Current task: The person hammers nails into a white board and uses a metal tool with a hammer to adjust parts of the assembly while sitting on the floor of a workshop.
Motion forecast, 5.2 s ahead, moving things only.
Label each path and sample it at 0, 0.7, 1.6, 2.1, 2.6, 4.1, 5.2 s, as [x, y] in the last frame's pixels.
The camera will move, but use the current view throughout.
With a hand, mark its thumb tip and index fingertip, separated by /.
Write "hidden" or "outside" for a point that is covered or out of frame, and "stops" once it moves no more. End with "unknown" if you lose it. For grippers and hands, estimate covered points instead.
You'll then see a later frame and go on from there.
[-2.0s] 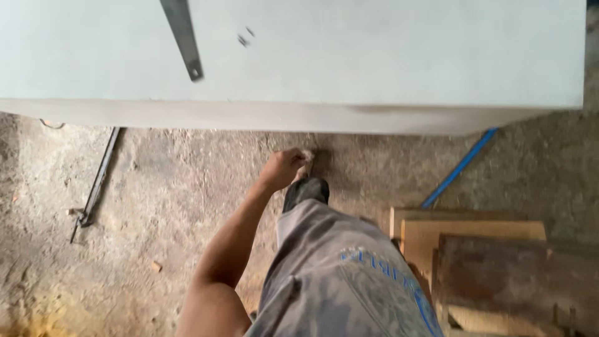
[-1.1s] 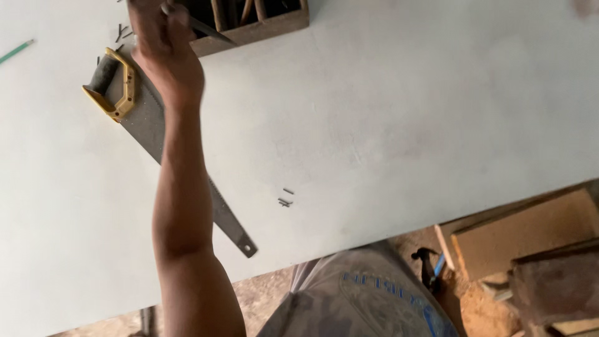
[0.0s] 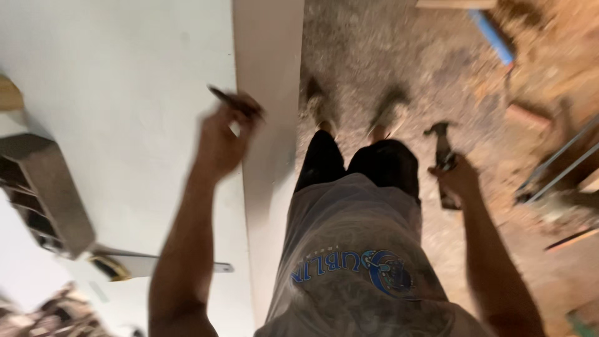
claw hammer with wooden handle: [444, 157] [347, 97] [351, 92] [343, 93] [387, 103] [397, 100] [396, 106]
dark metal nail punch: [235, 103] [261, 61] [254, 68] [254, 66] [242, 70] [237, 59] [155, 145]
left hand: [262, 122]/[259, 111] [275, 66]/[267, 52] [266, 71]/[263, 59] [266, 69]/[262, 59] [256, 68]/[253, 68] [253, 59]/[250, 57] [204, 133]/[182, 128]
right hand: [427, 169]/[449, 154] [335, 125]/[356, 96] [332, 118]/[359, 88] [336, 119]/[360, 91] [352, 123]/[369, 102] [358, 120]/[380, 95] [400, 132]/[406, 103]

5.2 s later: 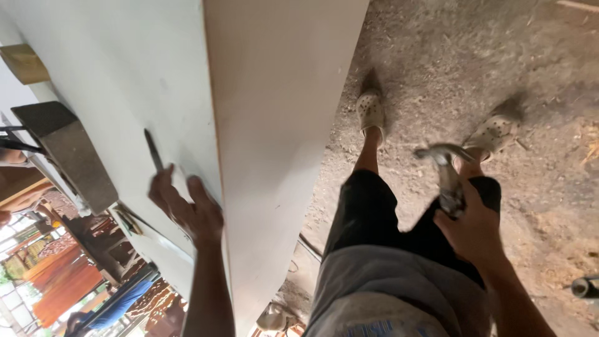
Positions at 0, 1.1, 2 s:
claw hammer with wooden handle: [447, 178] [505, 168] [471, 207]
left hand: [192, 177]/[170, 165] [263, 200]/[244, 193] [249, 255]/[252, 253]
right hand: [438, 214]/[464, 177] [501, 203]/[518, 163] [479, 245]/[486, 202]

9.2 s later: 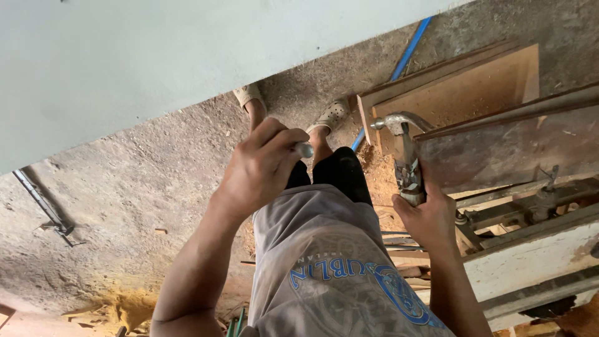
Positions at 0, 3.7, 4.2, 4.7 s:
claw hammer with wooden handle: [404, 157] [524, 259] [485, 168] [415, 177]
dark metal nail punch: [302, 150] hidden [223, 83] [212, 56]
right hand: [396, 196]/[419, 158] [493, 252]/[568, 264] [447, 203]/[478, 176] [394, 207]/[416, 185]

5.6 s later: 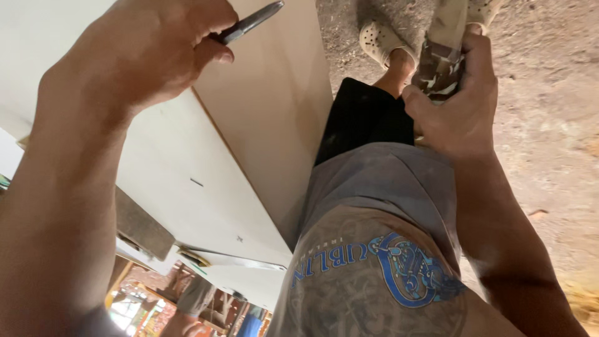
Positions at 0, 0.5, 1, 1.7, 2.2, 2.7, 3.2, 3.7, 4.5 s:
claw hammer with wooden handle: [446, 37] [406, 67] [453, 65] [412, 61] [465, 56] [417, 72] [364, 74] [441, 70] [454, 37]
dark metal nail punch: [245, 25] [251, 49] [249, 49] [247, 52] outside [240, 38] [246, 56] [188, 11] [79, 110]
left hand: [234, 57]/[223, 39] [237, 71]/[227, 53] [234, 69]/[230, 51] [231, 67]/[229, 56] [217, 25]/[215, 21] [235, 63]/[225, 47] [230, 70]/[231, 57] [203, 48]/[194, 37] [159, 117]/[100, 110]
right hand: [411, 88]/[443, 52] [370, 106]/[420, 49] [373, 116]/[408, 65] [371, 111]/[414, 43] [417, 103]/[471, 49] [388, 112]/[422, 82] [356, 113]/[398, 50] [403, 108]/[446, 51] [441, 96]/[468, 4]

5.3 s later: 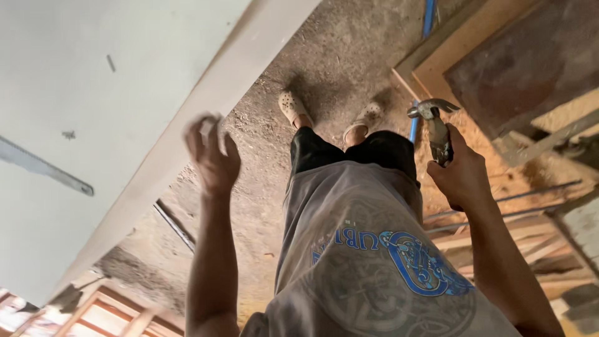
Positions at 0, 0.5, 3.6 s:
claw hammer with wooden handle: [438, 137] [377, 113] outside
left hand: [222, 129]/[221, 116] [142, 118]/[137, 113] unknown
right hand: [431, 163]/[449, 123] [373, 140]/[383, 102] outside

